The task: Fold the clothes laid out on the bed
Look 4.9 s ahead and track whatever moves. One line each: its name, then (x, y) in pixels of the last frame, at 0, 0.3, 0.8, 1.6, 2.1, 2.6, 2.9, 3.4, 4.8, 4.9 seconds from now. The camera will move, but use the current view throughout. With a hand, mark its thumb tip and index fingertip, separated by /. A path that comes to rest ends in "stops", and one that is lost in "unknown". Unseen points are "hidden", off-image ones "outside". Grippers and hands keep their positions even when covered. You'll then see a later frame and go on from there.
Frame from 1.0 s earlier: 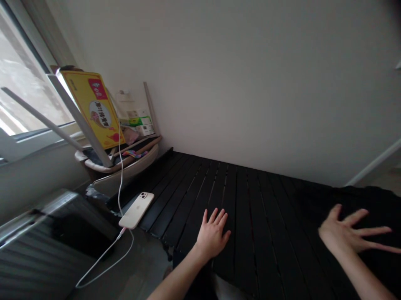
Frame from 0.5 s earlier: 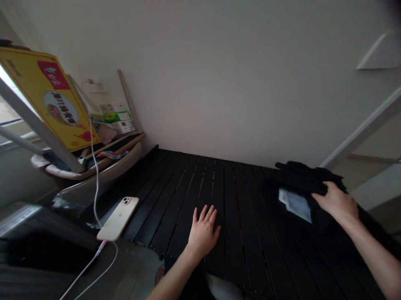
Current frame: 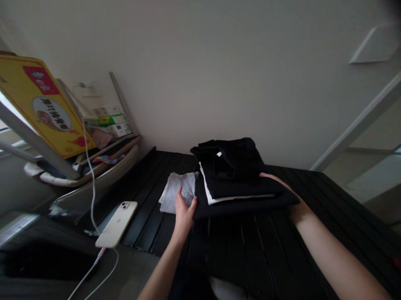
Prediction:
small gray buttoned T-shirt: (178, 190) (174, 190) (169, 173) (139, 172) (142, 174) (216, 173) (242, 191) (240, 213) (246, 215) (254, 214)
black T-shirt: (231, 164) (226, 187) (197, 176) (152, 169) stops
stack of folded white and black clothes: (238, 200) (229, 216) (196, 196) (142, 189) stops
light gray folded garment: (167, 208) (142, 205) stops
left hand: (193, 199)/(182, 188) (179, 202)/(177, 197) (166, 168)/(167, 167) (166, 177)/(167, 172) (171, 172)/(170, 166) (207, 161)/(208, 165) (201, 162)/(205, 164) (229, 178)/(229, 177) (232, 191)/(231, 193) (223, 190)/(224, 189)
right hand: (262, 183)/(258, 179) (250, 188)/(257, 183) (212, 175)/(213, 173) (196, 185)/(195, 184) (203, 184)/(202, 183) (223, 181)/(221, 172) (250, 172)/(249, 180) (240, 198)/(237, 184) (264, 214)/(260, 208) (277, 207)/(273, 203)

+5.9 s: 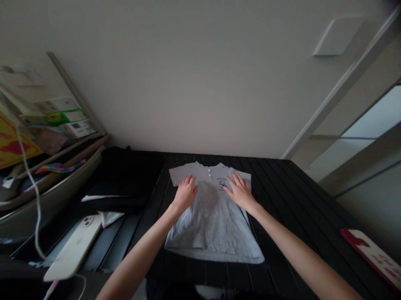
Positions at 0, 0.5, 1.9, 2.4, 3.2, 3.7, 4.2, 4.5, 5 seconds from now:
small gray buttoned T-shirt: (212, 213) (215, 209) (228, 211) (228, 210) (220, 212) (217, 207) (217, 224) (218, 240) (213, 208)
left hand: (195, 187)/(195, 179) (185, 181)/(179, 174) (220, 189)/(215, 178) (223, 191)/(218, 178) (203, 177)/(202, 170) (223, 226)/(221, 207) (211, 299)/(220, 254) (208, 283)/(211, 282) (202, 191)/(197, 177)
right hand: (226, 188)/(227, 178) (227, 189)/(226, 179) (242, 194)/(246, 190) (241, 174)/(243, 173) (221, 194)/(222, 186) (233, 212)/(229, 212) outside/(228, 245) (256, 290)/(237, 274) (221, 192)/(222, 179)

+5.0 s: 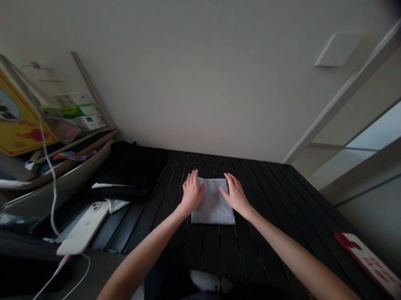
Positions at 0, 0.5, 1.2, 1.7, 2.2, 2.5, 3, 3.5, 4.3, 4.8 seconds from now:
small gray buttoned T-shirt: (213, 202) (212, 202) (248, 192) (280, 179) (285, 182) stops
black T-shirt: (130, 165) (130, 165) (130, 165) (130, 165) (130, 165) (132, 164) (135, 165) (189, 171) (191, 177) (207, 184)
left hand: (203, 185)/(199, 172) (197, 195)/(195, 191) (236, 187)/(234, 179) (269, 189)/(268, 171) (195, 180)/(198, 174) (146, 169)/(141, 161) (161, 161)/(160, 158) (223, 194)/(233, 181) (204, 187)/(205, 188) (218, 199)/(216, 186)
right hand: (221, 188)/(223, 176) (226, 197)/(230, 194) (262, 187)/(264, 188) (291, 180)/(295, 175) (259, 197)/(257, 191) (259, 198)/(256, 191) (259, 198)/(257, 191) (260, 199)/(256, 192) (224, 210)/(220, 200) (245, 202)/(236, 190)

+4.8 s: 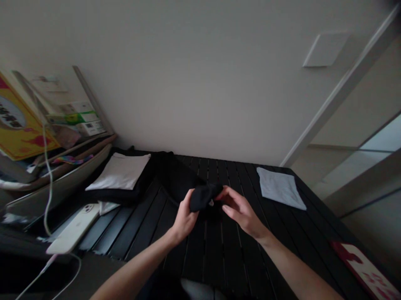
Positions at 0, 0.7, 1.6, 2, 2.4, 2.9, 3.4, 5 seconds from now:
black T-shirt: (191, 188) (207, 217) (213, 216) (211, 206) (208, 187) (205, 174) (206, 172) (210, 212)
left hand: (201, 204)/(200, 190) (191, 197)/(195, 192) (174, 197)/(175, 183) (177, 193)/(172, 180) (163, 167)/(166, 164) (194, 178)/(197, 170) (201, 182)/(209, 180) (157, 204)/(162, 211)
right hand: (221, 208)/(215, 196) (236, 225)/(223, 217) (243, 207)/(248, 206) (236, 184)/(240, 186) (245, 165)/(245, 166) (211, 179)/(209, 173) (217, 189)/(209, 185) (268, 219)/(268, 224)

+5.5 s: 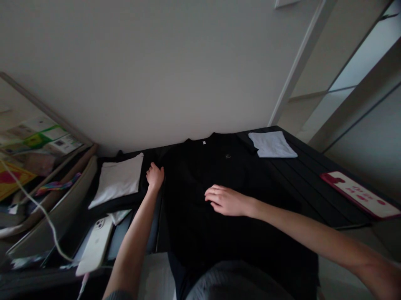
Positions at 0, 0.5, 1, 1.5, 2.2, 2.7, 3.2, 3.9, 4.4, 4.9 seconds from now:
black T-shirt: (217, 192) (217, 188) (217, 187) (226, 188) (220, 192) (219, 193) (215, 191) (206, 197) stops
left hand: (162, 168)/(154, 165) (153, 159)/(153, 158) (175, 142)/(175, 140) (200, 145)/(194, 136) (197, 161)/(188, 153) (195, 163)/(189, 154) (196, 164)/(190, 154) (193, 163)/(186, 151) (191, 163)/(191, 158) (221, 199)/(222, 191)
right hand: (211, 204)/(207, 204) (172, 231)/(171, 227) (191, 231)/(190, 232) (219, 211)/(220, 209) (227, 163)/(231, 158) (241, 143)/(245, 143) (213, 117)/(215, 116) (201, 153)/(200, 151) (233, 217)/(223, 196) (242, 191)/(237, 188)

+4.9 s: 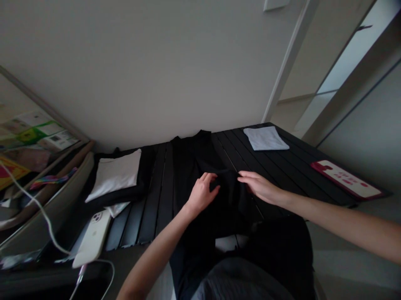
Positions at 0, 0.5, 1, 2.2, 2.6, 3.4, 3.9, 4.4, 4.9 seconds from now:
black T-shirt: (204, 187) (201, 190) (200, 191) (201, 170) (198, 172) (199, 171) (215, 171) (270, 137) (275, 142)
left hand: (217, 186)/(218, 179) (231, 236)/(226, 210) (170, 241)/(191, 222) (181, 162)/(174, 158) (179, 164)/(177, 162) (175, 163)/(176, 163) (197, 162)/(188, 149) (252, 133)/(239, 115) (181, 162)/(180, 155)
right hand: (237, 178)/(233, 176) (230, 202)/(217, 193) (250, 220)/(227, 223) (212, 151)/(219, 144) (215, 154)/(218, 149) (216, 153)/(217, 154) (224, 148)/(221, 137) (274, 113)/(270, 109) (226, 154)/(224, 145)

